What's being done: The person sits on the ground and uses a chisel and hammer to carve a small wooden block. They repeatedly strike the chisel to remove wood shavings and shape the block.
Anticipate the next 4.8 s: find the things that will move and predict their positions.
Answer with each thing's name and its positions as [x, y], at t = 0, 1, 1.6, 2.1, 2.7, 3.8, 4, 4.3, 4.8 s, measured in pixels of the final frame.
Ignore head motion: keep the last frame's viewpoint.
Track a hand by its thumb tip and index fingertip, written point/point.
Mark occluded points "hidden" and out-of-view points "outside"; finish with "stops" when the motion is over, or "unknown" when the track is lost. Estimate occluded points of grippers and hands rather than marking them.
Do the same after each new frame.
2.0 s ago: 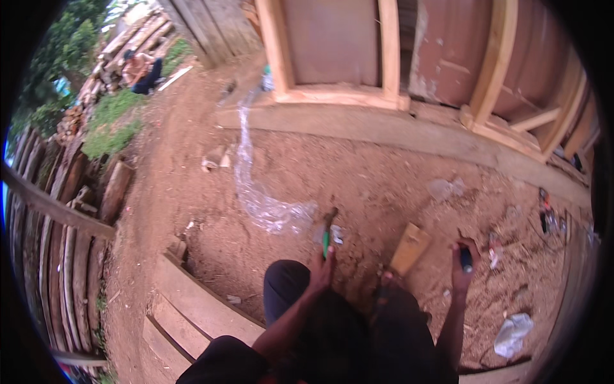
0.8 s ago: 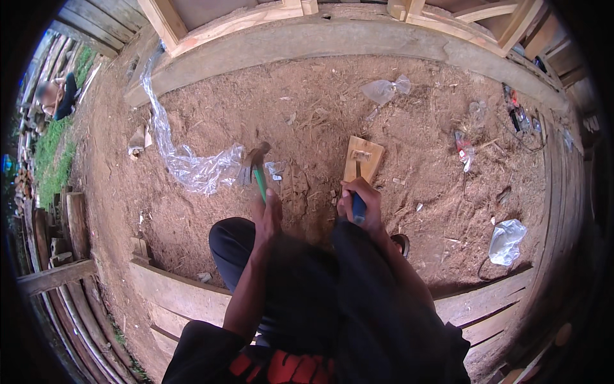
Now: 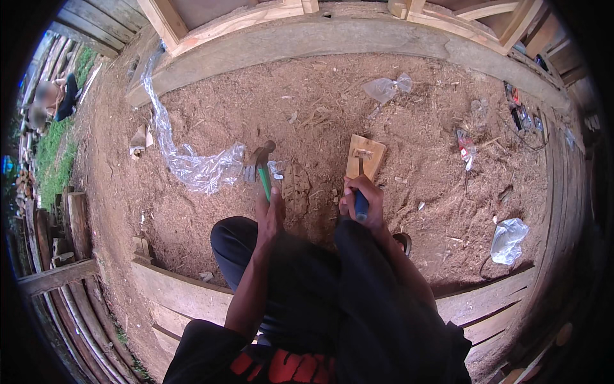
green-handled claw hammer: [264, 179] [333, 244] [330, 257] [327, 255] [332, 228] [320, 215] [312, 203] [314, 197] [310, 194]
blue-handled chisel: [361, 194] [362, 192] [360, 189] [361, 188] [359, 187] [360, 187] [352, 194] [341, 192] [357, 196]
left hand: [273, 187]/[277, 201] [325, 256]/[309, 244] [325, 264]/[313, 249] [323, 253]/[312, 239] [324, 244]/[310, 234] [314, 226]/[298, 221] [305, 215]/[292, 220] [303, 206]/[296, 214] [303, 205]/[293, 212]
right hand: [347, 189]/[349, 187] [350, 186]/[349, 183] [349, 184]/[349, 182] [344, 193]/[349, 181] [350, 184]/[348, 179] [348, 185]/[350, 178] [343, 196]/[343, 188] [329, 211]/[326, 201] [343, 195]/[344, 190]

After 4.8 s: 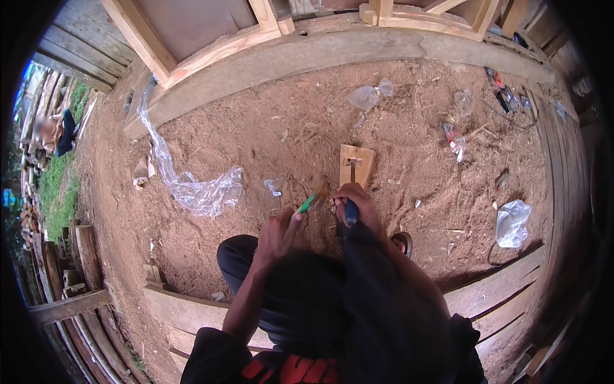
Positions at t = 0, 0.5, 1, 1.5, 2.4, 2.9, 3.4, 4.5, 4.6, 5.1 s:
green-handled claw hammer: [306, 204] [314, 218] [316, 221] [327, 244] [324, 269] [324, 253] [329, 244] [322, 253] [322, 254] [324, 262]
left hand: [300, 215]/[293, 224] [309, 227]/[296, 233] [311, 231]/[297, 233] [321, 253]/[309, 245] [322, 272]/[311, 256] [323, 253]/[311, 244] [323, 257]/[312, 245] [318, 263]/[304, 255] [318, 264]/[303, 256] [320, 269]/[305, 259]
right hand: [338, 202]/[339, 197] [343, 203]/[344, 202] [344, 205]/[347, 201] stops

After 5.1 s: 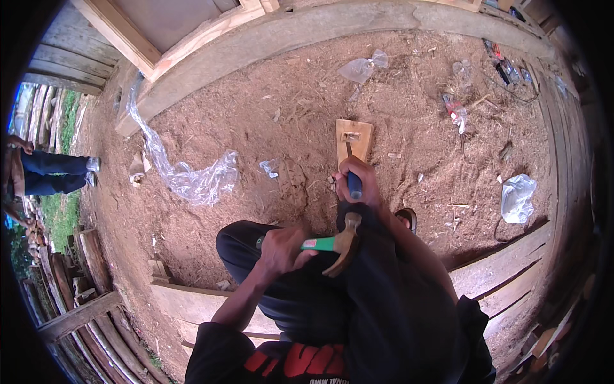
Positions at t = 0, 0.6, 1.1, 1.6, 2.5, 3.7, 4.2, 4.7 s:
green-handled claw hammer: [322, 244] [325, 249] [326, 236] [330, 219] [311, 213] [325, 225] stops
left hand: [319, 252]/[303, 242] [325, 249]/[309, 237] [323, 248]/[306, 237] [321, 234]/[304, 229] [307, 221]/[300, 229] [319, 250]/[301, 238] [317, 245]/[300, 234] [319, 236]/[297, 228]
right hand: [337, 176]/[346, 177] [338, 175]/[347, 175] [338, 176]/[346, 174] [343, 176]/[349, 172] [341, 188]/[346, 183] [336, 181]/[343, 177] stops

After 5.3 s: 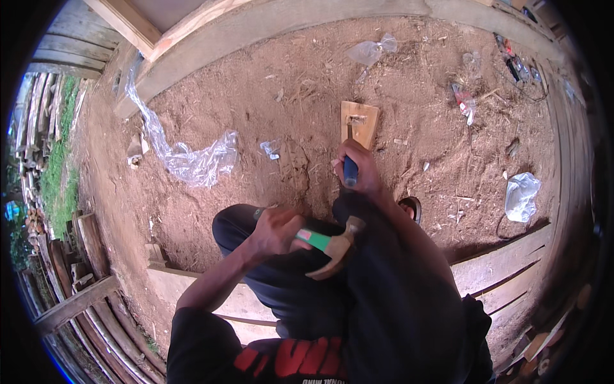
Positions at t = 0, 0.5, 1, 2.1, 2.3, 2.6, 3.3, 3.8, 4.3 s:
green-handled claw hammer: [317, 240] [320, 231] [321, 203] [313, 202] [314, 195] [319, 197] [312, 194] [318, 234] [315, 215]
left hand: [313, 245]/[298, 225] [319, 230]/[299, 217] [313, 232]/[297, 216] [308, 214]/[296, 206] [307, 207]/[293, 204] [310, 205]/[296, 203] [309, 202]/[290, 204] [317, 237]/[298, 226] [311, 224]/[295, 218]
right hand: [337, 164]/[345, 161] [339, 164]/[347, 161] [339, 165]/[346, 160] [338, 168]/[346, 164] [336, 179]/[333, 172] [334, 184]/[330, 176] [347, 174]/[352, 172] [344, 175]/[350, 171] [338, 176]/[343, 166]

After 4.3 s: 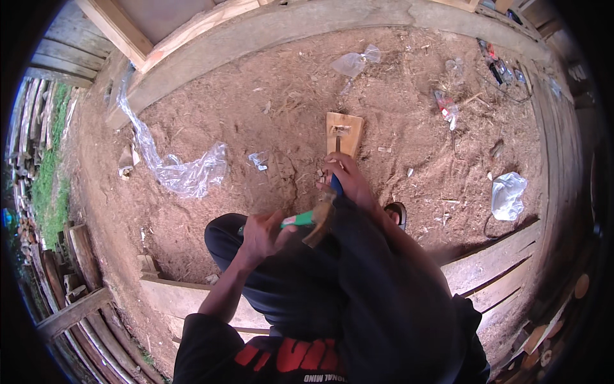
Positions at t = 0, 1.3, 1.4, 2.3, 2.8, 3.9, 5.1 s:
green-handled claw hammer: [301, 220] [164, 249] [173, 234] [297, 215] [309, 206] [312, 225] [314, 201]
blue-handled chisel: [337, 174] [372, 191] [369, 190] [334, 167] stops
left hand: [298, 228]/[282, 223] [153, 273]/[218, 262] [159, 260]/[225, 252] [295, 219]/[279, 223] [303, 223]/[281, 215] stops
right hand: [323, 181]/[327, 172] [335, 235]/[353, 187] [338, 228]/[352, 188] [317, 183]/[324, 182] [320, 166]/[330, 169] stops

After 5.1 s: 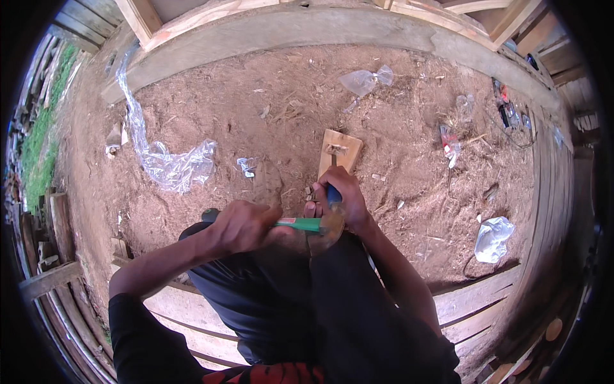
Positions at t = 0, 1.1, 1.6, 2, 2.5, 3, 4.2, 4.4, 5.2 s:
green-handled claw hammer: [303, 224] [302, 224] [287, 226] [290, 230] [291, 227] [298, 256] [296, 271] [302, 236] [302, 251]
blue-handled chisel: [333, 187] [331, 189] [328, 187] [336, 191] [336, 190] [334, 201] [335, 196] stops
left hand: [289, 246]/[269, 229] [290, 241]/[270, 227] [277, 237]/[257, 232] [279, 241]/[258, 236] [280, 240]/[262, 233] [285, 264]/[266, 248] [285, 273]/[267, 249] [288, 254]/[269, 237] [287, 256]/[273, 238]
right hand: [317, 189]/[325, 189] [317, 190]/[325, 188] [307, 212]/[311, 205] [318, 219]/[318, 202] [319, 216]/[318, 199] [314, 205]/[323, 201] [320, 196]/[325, 194] stops

